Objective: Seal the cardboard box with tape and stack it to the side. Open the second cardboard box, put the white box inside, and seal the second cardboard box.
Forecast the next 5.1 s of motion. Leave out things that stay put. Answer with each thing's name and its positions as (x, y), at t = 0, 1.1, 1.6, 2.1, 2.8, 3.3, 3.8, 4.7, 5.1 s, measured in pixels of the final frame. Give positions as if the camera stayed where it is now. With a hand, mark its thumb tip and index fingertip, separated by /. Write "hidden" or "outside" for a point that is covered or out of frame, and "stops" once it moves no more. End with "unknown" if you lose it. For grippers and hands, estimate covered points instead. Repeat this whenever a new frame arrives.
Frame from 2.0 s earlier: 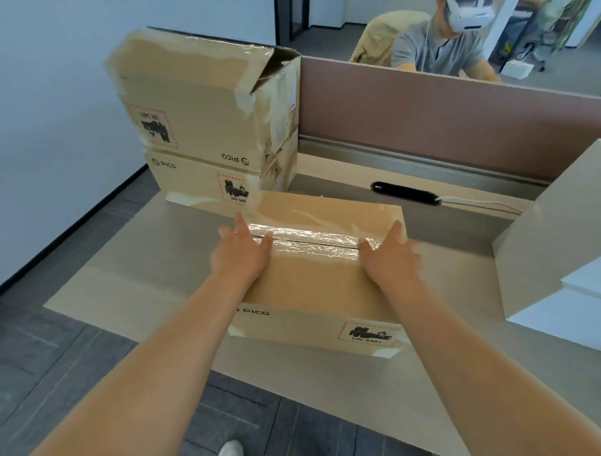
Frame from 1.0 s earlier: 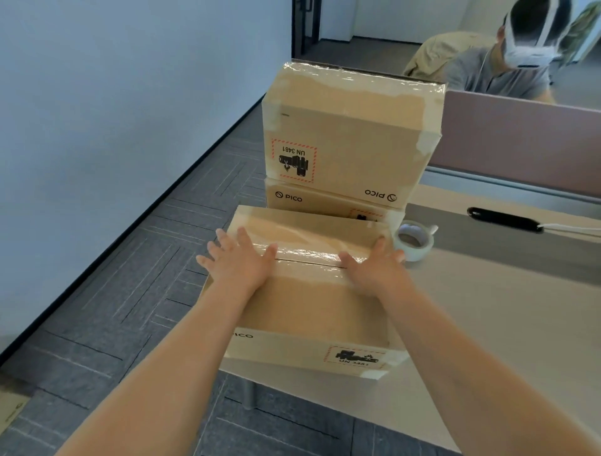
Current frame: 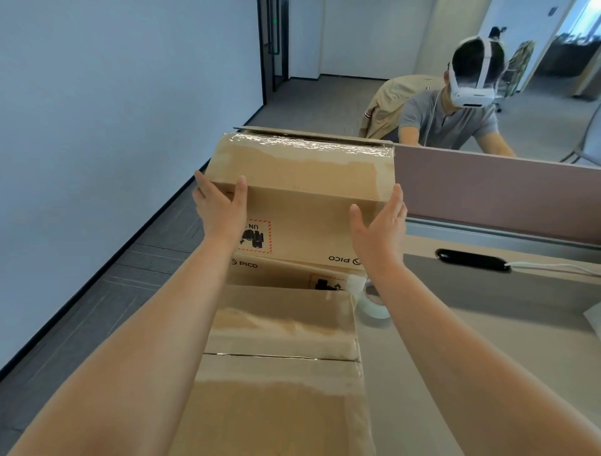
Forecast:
brown cardboard box with upside-down logo: (302, 200) (549, 340) (560, 411) (572, 419) outside (576, 451) (572, 455) outside (588, 452)
left hand: (243, 175)/(196, 168) (550, 369)/(453, 343) (579, 453)/(502, 428) (573, 429)/(493, 388) outside outside outside outside outside/(517, 429)
right hand: (355, 203)/(399, 181) outside outside outside outside outside outside outside outside

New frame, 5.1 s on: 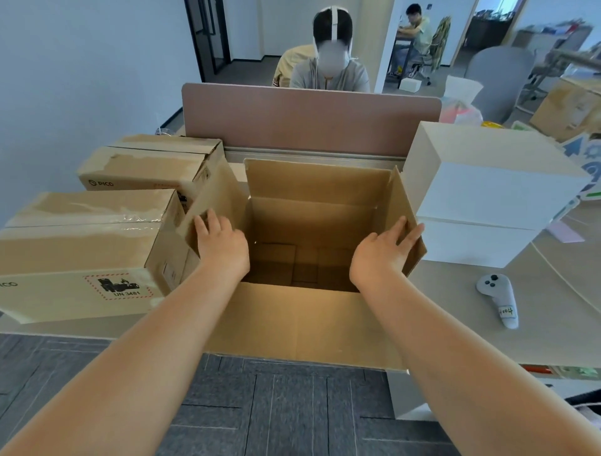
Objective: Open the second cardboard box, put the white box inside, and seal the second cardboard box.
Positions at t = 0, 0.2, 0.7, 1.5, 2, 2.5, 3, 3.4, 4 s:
brown cardboard box with upside-down logo: (310, 259) (306, 267) (303, 276) (306, 273) (310, 268) (299, 250) (291, 233) (292, 228) (272, 238)
left hand: (240, 254)/(233, 232) (251, 273)/(242, 241) (241, 275)/(216, 240) (226, 264)/(225, 243) (259, 245)/(256, 218) (262, 215)/(269, 179) (264, 188)/(270, 177) (268, 187)/(270, 174) (383, 125)/(387, 114)
right hand: (370, 267)/(378, 241) (374, 275)/(382, 239) (370, 290)/(393, 248) (378, 275)/(382, 255) (351, 255)/(356, 224) (344, 222)/(339, 185) (338, 195)/(334, 187) (334, 192)/(333, 182) (428, 131)/(420, 123)

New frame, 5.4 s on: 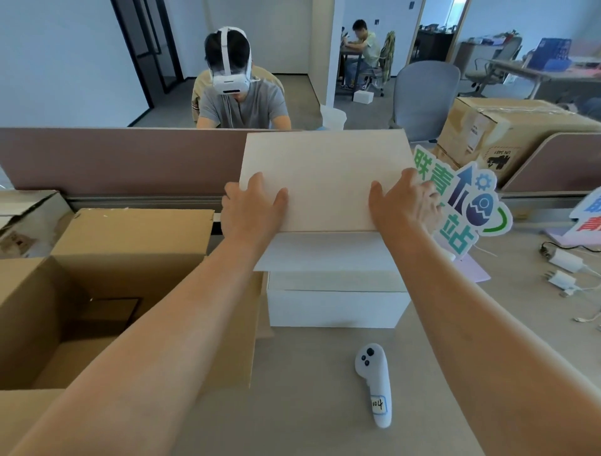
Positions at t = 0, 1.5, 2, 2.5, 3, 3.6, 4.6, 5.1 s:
brown cardboard box with upside-down logo: (117, 324) (117, 324) (117, 324) (117, 324) (117, 324) (134, 335) (127, 328) (128, 323)
white box: (327, 196) (148, 260) (148, 272) (154, 299) (161, 309) (160, 285) stops
left hand: (282, 186)/(258, 172) outside outside outside (10, 347)/(13, 334) outside outside outside
right hand: (379, 180)/(408, 177) (89, 273)/(136, 257) (93, 290)/(139, 278) (121, 328)/(142, 320) (135, 337)/(164, 327) (120, 374)/(151, 362) (114, 401)/(120, 403) (164, 397)/(144, 388)

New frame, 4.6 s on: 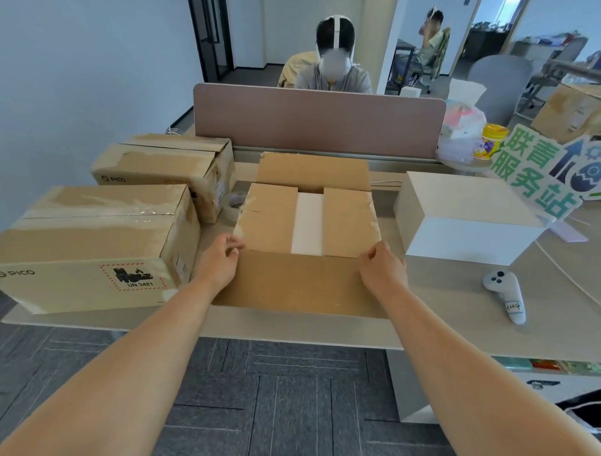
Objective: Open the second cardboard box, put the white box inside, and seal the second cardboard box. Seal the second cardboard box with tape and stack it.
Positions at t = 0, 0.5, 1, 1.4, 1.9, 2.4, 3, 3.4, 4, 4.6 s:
brown cardboard box with upside-down logo: (305, 240) (311, 235) (312, 231) (305, 221) (301, 207) (303, 211) (314, 213) (318, 206) (321, 216) (323, 204)
roll of clear tape: (234, 207) (234, 207) (234, 207) (234, 207) (234, 207) (234, 207) (234, 207) (239, 211) (249, 160) (326, 176)
small white tape cutter: hidden hidden hidden hidden hidden hidden hidden (258, 196) (255, 127) (354, 152)
left hand: (235, 245)/(240, 240) (199, 214)/(234, 236) (240, 228)/(229, 229) (249, 210)/(228, 199) (261, 155)/(256, 169) (265, 175)/(267, 174) (257, 174)/(259, 171) (249, 218)/(248, 224) (258, 163)/(243, 161) (321, 182)/(315, 170)
right hand: (371, 254)/(371, 258) (405, 254)/(382, 252) (364, 236)/(400, 217) (324, 214)/(326, 207) (293, 203)/(311, 189) (297, 183)/(305, 185) (294, 186)/(306, 175) (300, 180)/(312, 169) (303, 183)/(312, 175) (343, 156)/(348, 153)

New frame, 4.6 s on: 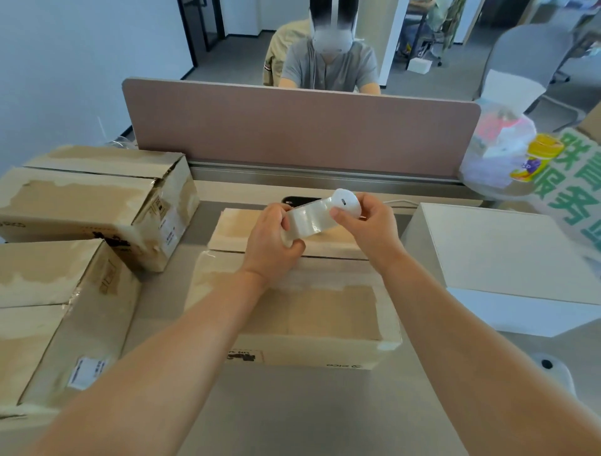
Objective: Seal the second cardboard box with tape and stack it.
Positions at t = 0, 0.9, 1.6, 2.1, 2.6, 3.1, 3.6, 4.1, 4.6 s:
roll of clear tape: (308, 219) (350, 243) (347, 249) (332, 247) (330, 249) (329, 250) (328, 248) stops
small white tape cutter: (345, 203) (392, 244) (426, 262) (419, 265) (401, 274) (395, 271) (396, 283) (405, 262) (372, 243)
left hand: (296, 241)/(287, 227) (348, 258)/(338, 214) (326, 249)/(329, 213) (320, 246)/(330, 212) (316, 256)/(309, 229) (313, 253)/(302, 239) (313, 250)/(302, 235) (323, 265)/(309, 226) (316, 257)/(306, 231)
right hand: (328, 209)/(336, 202) (377, 245)/(383, 250) (417, 262)/(418, 265) (410, 267)/(413, 269) (388, 277)/(392, 279) (379, 274)/(384, 284) (383, 277)/(383, 287) (396, 263)/(392, 268) (362, 253)/(355, 255)

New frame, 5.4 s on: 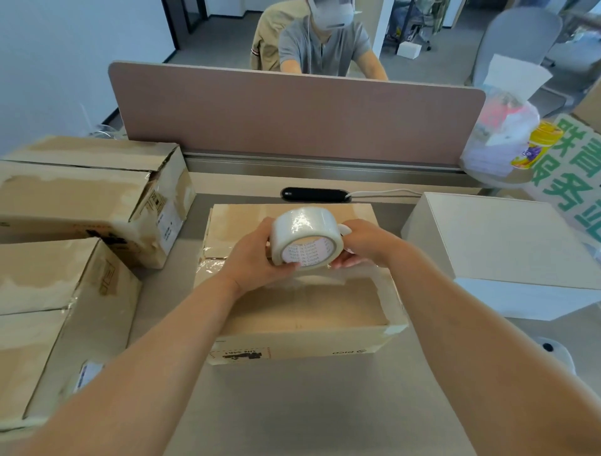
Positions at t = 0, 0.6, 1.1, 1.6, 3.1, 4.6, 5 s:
brown cardboard box with upside-down logo: (299, 284) (299, 284) (299, 284) (299, 284) (299, 284) (312, 276) (316, 296)
roll of clear tape: (306, 240) (283, 239) (296, 237) (277, 238) (199, 244) (190, 289) (205, 331)
small white tape cutter: (344, 230) (321, 231) (335, 230) (314, 229) (288, 233) (254, 233) (258, 258)
left hand: (302, 263)/(288, 230) (274, 260)/(266, 230) (284, 261)/(277, 227) (276, 265)/(263, 226) (214, 208)/(183, 232) (201, 259)/(186, 277) (215, 303)/(211, 315)
right hand: (329, 247)/(324, 248) (306, 249)/(301, 253) (321, 253)/(317, 252) (300, 259)/(292, 250) (281, 257)/(282, 249) (246, 247)/(245, 248) (259, 278)/(257, 285)

